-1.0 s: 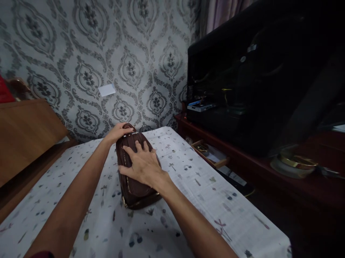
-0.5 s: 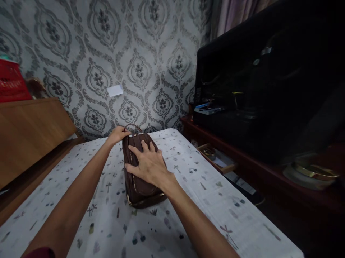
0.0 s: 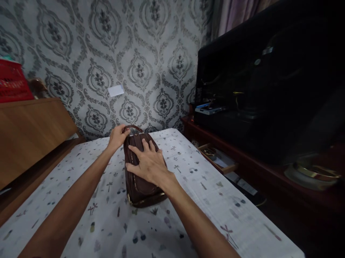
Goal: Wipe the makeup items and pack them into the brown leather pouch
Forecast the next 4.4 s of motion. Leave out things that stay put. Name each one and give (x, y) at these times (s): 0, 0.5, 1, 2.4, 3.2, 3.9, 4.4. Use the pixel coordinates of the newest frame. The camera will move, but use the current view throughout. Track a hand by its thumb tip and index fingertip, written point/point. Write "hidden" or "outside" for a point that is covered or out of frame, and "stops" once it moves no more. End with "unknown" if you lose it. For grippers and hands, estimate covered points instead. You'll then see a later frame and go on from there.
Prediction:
left hand: (130, 131)/(128, 133) (133, 129)/(124, 135) (145, 126)/(141, 128) (131, 134)/(125, 140) (147, 134)/(142, 134) (148, 135)/(142, 139) (134, 136)/(129, 138)
right hand: (127, 164)/(130, 146) (126, 164)/(130, 147) (125, 164)/(130, 147) (126, 163)/(129, 149) (128, 160)/(134, 150) (130, 159)/(136, 150) (132, 170)/(130, 156)

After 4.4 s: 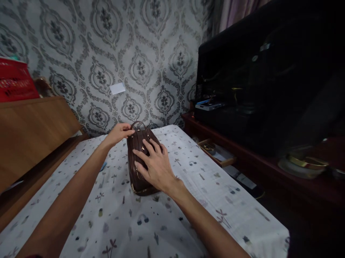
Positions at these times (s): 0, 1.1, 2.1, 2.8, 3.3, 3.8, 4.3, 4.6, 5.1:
left hand: (137, 131)/(133, 132) (146, 130)/(143, 132) (152, 133)/(151, 135) (138, 136)/(130, 143) (138, 142)/(135, 145) (150, 132)/(148, 135) (151, 137)/(148, 137) (155, 145)/(152, 145) (138, 144)/(136, 147)
right hand: (136, 161)/(134, 149) (146, 164)/(146, 152) (148, 163)/(145, 151) (143, 166)/(145, 152) (148, 163)/(150, 149) (155, 158)/(156, 147) (155, 158)/(157, 146) (155, 159)/(157, 146) (149, 161)/(156, 146)

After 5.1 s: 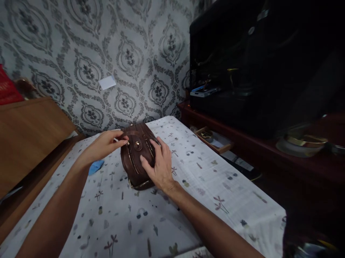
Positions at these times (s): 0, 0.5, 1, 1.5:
left hand: (129, 140)/(128, 143) (128, 141)/(124, 148) (126, 147)/(125, 156) (142, 141)/(140, 140)
right hand: (143, 156)/(149, 140) (144, 154)/(148, 141) (147, 152)/(148, 141) (153, 150)/(157, 141)

